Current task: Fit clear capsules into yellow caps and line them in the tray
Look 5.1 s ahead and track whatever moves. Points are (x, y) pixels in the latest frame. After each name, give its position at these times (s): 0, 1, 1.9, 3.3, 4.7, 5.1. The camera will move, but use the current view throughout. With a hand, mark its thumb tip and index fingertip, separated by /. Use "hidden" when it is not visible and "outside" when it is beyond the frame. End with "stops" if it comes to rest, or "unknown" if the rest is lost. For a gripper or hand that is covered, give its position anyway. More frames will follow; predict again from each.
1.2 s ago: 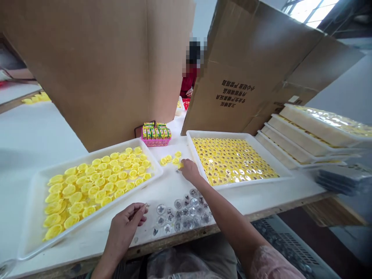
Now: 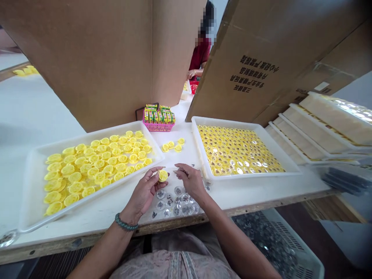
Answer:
yellow plastic cap: (163, 176) (149, 144) (149, 154) (161, 183) (168, 186) (172, 185)
left hand: (161, 174)/(163, 168) (151, 140)/(152, 140) (148, 150)/(150, 150) (161, 178)/(164, 173) (167, 182)/(169, 176) (169, 182)/(171, 173)
right hand: (177, 171)/(175, 167) (164, 158)/(152, 149) (161, 156)/(160, 152) (181, 178)/(178, 168) (180, 182)/(180, 176) (178, 182)/(178, 178)

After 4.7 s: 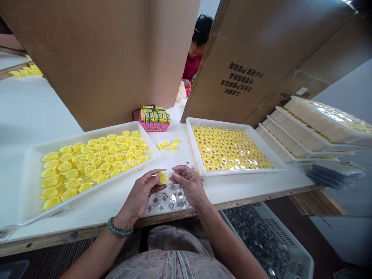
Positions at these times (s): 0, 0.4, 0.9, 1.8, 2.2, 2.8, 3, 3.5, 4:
yellow plastic cap: (163, 178) (166, 176) (167, 174) (170, 174) (174, 174) (176, 172) (178, 172) (182, 166) (185, 163)
clear plastic capsule: (173, 177) (170, 176) (169, 175) (171, 176) (172, 175) (174, 174) (175, 174) (177, 170) (180, 166)
left hand: (162, 175)/(164, 171) (164, 175)/(166, 168) (165, 173)/(166, 167) (172, 177)/(169, 167) (174, 179)/(170, 167) (173, 173)/(172, 167) (172, 171)/(173, 166) (178, 168)/(179, 165) (184, 169)/(181, 160)
right hand: (174, 175)/(174, 169) (172, 175)/(172, 171) (171, 176)/(169, 173) (175, 175)/(171, 171) (177, 176)/(176, 170) (177, 176)/(178, 165) (177, 180)/(176, 165) (178, 174)/(176, 165) (188, 163)/(183, 159)

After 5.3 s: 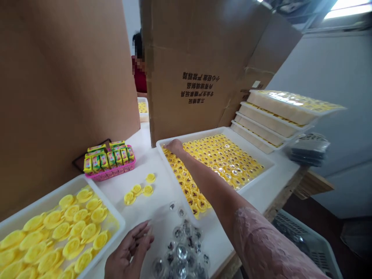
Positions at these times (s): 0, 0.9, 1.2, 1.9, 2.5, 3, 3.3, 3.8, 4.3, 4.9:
yellow plastic cap: (166, 148) (160, 157) (160, 157) (160, 157) hidden hidden hidden hidden hidden hidden
yellow plastic cap: (151, 178) (144, 213) (140, 232) (120, 251) (85, 236) (119, 255) (132, 256) (129, 253) (129, 258) (130, 258)
clear plastic capsule: hidden hidden hidden hidden hidden hidden hidden (152, 250) (137, 268) (127, 270)
left hand: (150, 235)/(146, 224) (128, 236)/(133, 213) (130, 246)/(136, 228) (102, 273)/(106, 260) (65, 252)/(65, 248) (110, 268)/(114, 249) (116, 263)/(132, 246) (118, 266)/(127, 242) (115, 270)/(120, 254) (119, 276)/(127, 249)
right hand: (164, 147)/(170, 148) (137, 229)/(139, 217) (161, 225)/(156, 211) (137, 261)/(133, 260) (104, 237)/(100, 241) (155, 228)/(152, 224) (156, 240)/(157, 242) (150, 246)/(147, 245) (136, 274)/(138, 250) (129, 275)/(139, 255)

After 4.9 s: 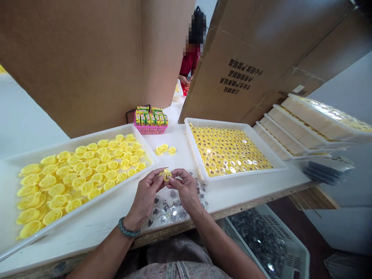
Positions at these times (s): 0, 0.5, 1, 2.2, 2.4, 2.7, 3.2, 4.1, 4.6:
yellow plastic cap: (166, 175) (164, 178) (170, 178) (196, 126) (195, 125) hidden hidden hidden hidden
yellow plastic cap: (172, 150) (172, 150) (172, 150) (172, 150) (172, 150) (172, 150) (161, 165) (162, 175) (162, 176)
left hand: (165, 175)/(166, 169) (170, 181)/(168, 174) (174, 183)/(167, 167) unknown
right hand: (169, 178)/(172, 174) (168, 180)/(170, 179) (171, 178)/(169, 176) (198, 121)/(200, 122) (196, 120)/(196, 124) (171, 153)/(173, 145) (160, 170)/(158, 163) (174, 196)/(170, 188) (175, 186)/(173, 188)

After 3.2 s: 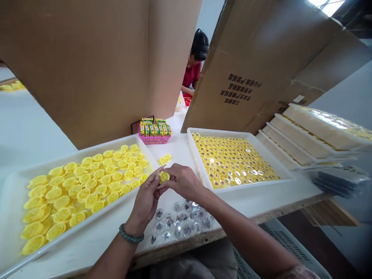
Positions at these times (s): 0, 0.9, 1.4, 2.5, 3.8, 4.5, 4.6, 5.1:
yellow plastic cap: (164, 177) (166, 187) (166, 188) (169, 189) (174, 188) stops
left hand: (160, 175)/(163, 167) (164, 182)/(167, 182) (167, 184)/(170, 183) (169, 186)/(171, 183) (172, 188)/(174, 181) (176, 191)/(175, 181) (176, 191)/(174, 181) (178, 192)/(175, 178)
right hand: (164, 182)/(161, 175) (178, 210)/(174, 201) (178, 199)/(176, 201) (183, 188)/(182, 180) (179, 185)/(177, 184) (179, 186)/(178, 185) (178, 187)/(178, 186) (181, 189)/(179, 184)

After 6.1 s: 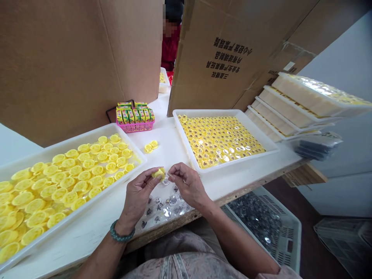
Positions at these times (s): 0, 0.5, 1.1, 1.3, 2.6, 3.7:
yellow plastic cap: (159, 174) (158, 171) (157, 172) (158, 173) (156, 173) (171, 158)
clear plastic capsule: (165, 178) (160, 173) (158, 173) (159, 174) hidden hidden
left hand: (161, 178)/(160, 169) (159, 177)/(157, 165) (160, 177)/(158, 167) (160, 177)/(159, 166) (161, 179)/(154, 161) (161, 169)/(156, 160)
right hand: (170, 176)/(170, 175) (162, 178)/(161, 169) (163, 181)/(159, 167) (163, 181)/(158, 168) (164, 175)/(160, 166) (172, 151)/(173, 156)

